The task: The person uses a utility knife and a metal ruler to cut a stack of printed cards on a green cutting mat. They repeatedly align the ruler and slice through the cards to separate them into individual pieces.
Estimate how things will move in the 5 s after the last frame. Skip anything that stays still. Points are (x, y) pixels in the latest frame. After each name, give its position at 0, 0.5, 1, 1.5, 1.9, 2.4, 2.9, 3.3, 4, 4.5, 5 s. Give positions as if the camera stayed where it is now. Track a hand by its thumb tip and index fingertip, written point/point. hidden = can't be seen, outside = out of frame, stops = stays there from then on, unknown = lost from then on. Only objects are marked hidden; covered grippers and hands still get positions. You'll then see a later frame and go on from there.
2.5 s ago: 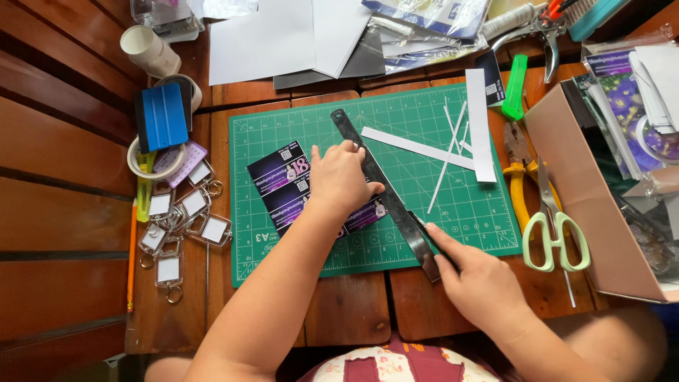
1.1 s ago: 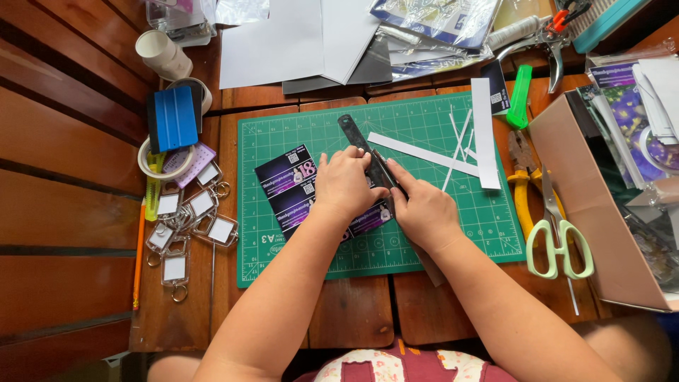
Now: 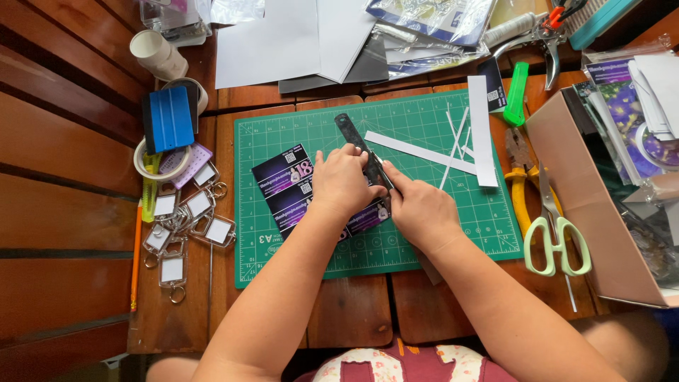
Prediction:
blue and black utility knife: (387, 179) (390, 175) (398, 171) (395, 175) (389, 174) (389, 174) (392, 172) (386, 173) stops
right hand: (393, 194)/(382, 163) (397, 194)/(389, 162) (400, 188)/(395, 157) (398, 188)/(392, 159) (395, 192)/(386, 161) (396, 190)/(387, 160) (397, 188)/(390, 158) (389, 186)/(382, 156) stops

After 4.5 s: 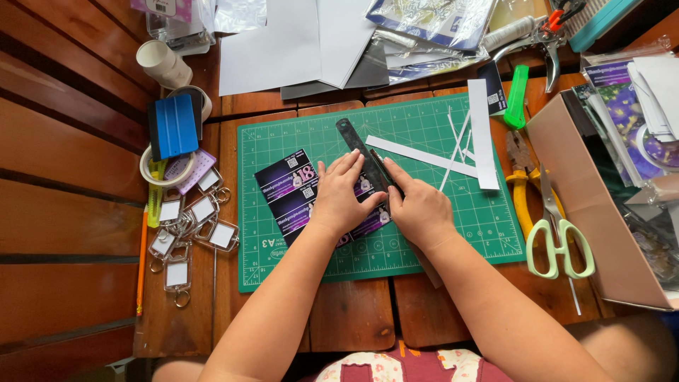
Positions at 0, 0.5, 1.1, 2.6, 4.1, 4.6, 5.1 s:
blue and black utility knife: (386, 175) (386, 175) (386, 176) (501, 164) (436, 255) (431, 251) (427, 255)
larger purple printed card sheet: (300, 198) (301, 198) (300, 199) (301, 200) (314, 210) (317, 213) (320, 210)
left hand: (382, 197)/(363, 157) (382, 198)/(363, 157) (382, 198)/(363, 157) (376, 191)/(363, 164) (308, 198)/(269, 157) (302, 196)/(275, 170) (302, 195)/(276, 166)
right hand: (392, 191)/(384, 161) (392, 191)/(385, 160) (391, 191)/(382, 160) (498, 183)/(512, 151) (423, 275)/(440, 242) (430, 272)/(436, 262) (433, 276)/(430, 236)

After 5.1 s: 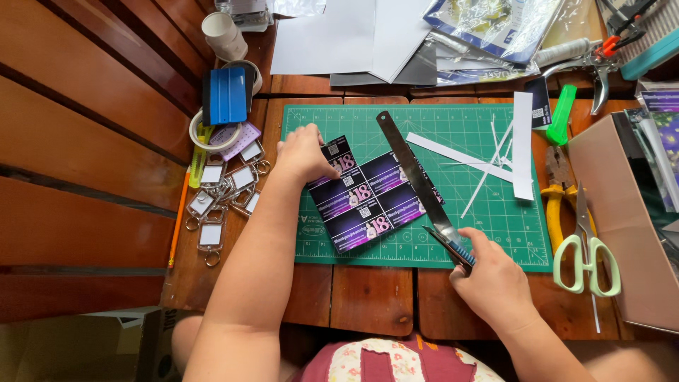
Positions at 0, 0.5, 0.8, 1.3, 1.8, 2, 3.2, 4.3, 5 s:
metal ruler: (425, 191) (430, 186) (393, 169) (365, 186) stops
blue and black utility knife: (456, 250) (473, 242) (434, 237) (395, 239) (396, 238) (397, 237) (400, 251) stops
larger purple printed card sheet: (354, 194) (355, 184) (356, 183) (346, 186) (344, 184) (346, 182) hidden (348, 184) (346, 182)
left hand: (340, 176)/(320, 145) (331, 144)/(319, 119) (338, 143)/(325, 120) (371, 198)/(342, 140) stops
right hand: (460, 271)/(461, 233) (462, 264)/(465, 237) (419, 259)/(426, 222) (399, 262)/(397, 225) (397, 256)/(395, 218) (398, 253)/(396, 217) (404, 261)/(403, 226) stops

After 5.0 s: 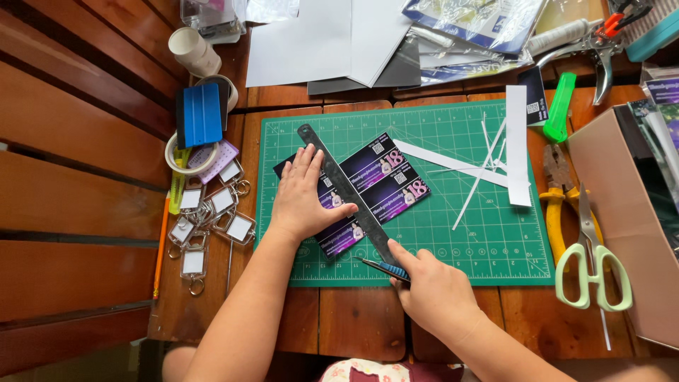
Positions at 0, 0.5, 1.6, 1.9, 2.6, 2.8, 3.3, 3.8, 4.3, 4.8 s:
blue and black utility knife: (390, 270) (390, 270) (368, 172) (338, 145) (329, 155) (332, 158) (357, 190) (384, 229) (405, 261) (423, 261)
larger purple printed card sheet: (327, 201) hidden (317, 208) (312, 207) (304, 211) (305, 209) (310, 209) (309, 210) (310, 208) (314, 207)
right hand: (395, 280)/(392, 240) (396, 280)/(391, 241) (364, 198)/(359, 160) (341, 161)/(337, 136) (334, 169)/(328, 143) (338, 174)/(329, 148) (365, 206)/(353, 175) (391, 247)/(378, 214) (411, 279)/(402, 244) (422, 278)/(425, 250)

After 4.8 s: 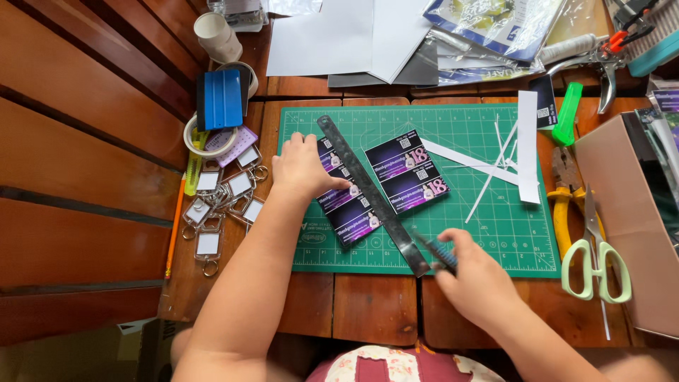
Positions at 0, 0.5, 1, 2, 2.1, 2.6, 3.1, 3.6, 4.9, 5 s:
metal ruler: (372, 195) (371, 190) (409, 177) (491, 176) (490, 174) (474, 169) (514, 155) (470, 180) (421, 188) (422, 189)
blue and black utility knife: (438, 251) (407, 243) (460, 236) (531, 264) (531, 263) (514, 259) (533, 258) (504, 264) (450, 264) (449, 264)
larger purple printed card sheet: (339, 193) (339, 194) (346, 189) (298, 168) stops
purple printed two-card piece: (406, 172) (406, 172) (406, 172) (401, 188) (409, 181) (387, 175) (423, 155) (404, 183) (397, 186) (398, 185)
left hand: (352, 186)/(312, 142) (341, 178)/(308, 142) (336, 178)/(315, 142) (404, 180)/(414, 152) (403, 159)/(406, 154) (383, 180)/(366, 143) (415, 176)/(389, 130) (401, 199)/(380, 157) (432, 207)/(412, 156) (432, 207)/(413, 156)
right hand: (438, 268)/(440, 242) (412, 266)/(420, 236) (445, 258)/(445, 247) (504, 272)/(507, 254) (504, 273)/(507, 253) (488, 269)/(493, 242) (499, 263)/(507, 235) (477, 273)/(491, 233) (444, 276)/(451, 240) (444, 276)/(452, 239)

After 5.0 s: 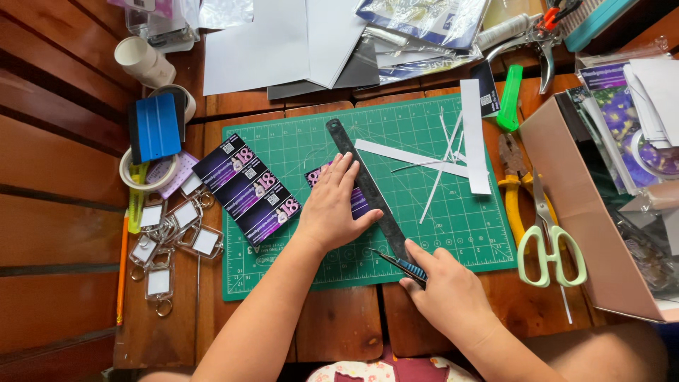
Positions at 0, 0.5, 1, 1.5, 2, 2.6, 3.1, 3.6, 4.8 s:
metal ruler: (372, 194) (372, 195) (371, 197) (370, 197) (371, 198) (371, 199) (371, 199) (376, 208) (375, 211)
blue and black utility knife: (407, 268) (406, 268) (409, 267) (408, 268) (408, 267) (410, 270) (409, 268) (425, 240) (361, 169)
left hand: (382, 213)/(358, 162) (385, 215)/(351, 159) (381, 213)/(347, 162) (381, 214)/(346, 163) (381, 213)/(347, 162) (381, 213)/(348, 163) (381, 213)/(348, 163) (382, 220)/(347, 166) (366, 212)/(346, 165)
right hand: (403, 281)/(409, 241) (405, 281)/(407, 241) (407, 279)/(408, 240) (407, 280)/(408, 242) (407, 280)/(408, 240) (407, 282)/(408, 243) (408, 280)/(408, 243) (425, 266)/(418, 212) (365, 181)/(366, 153)

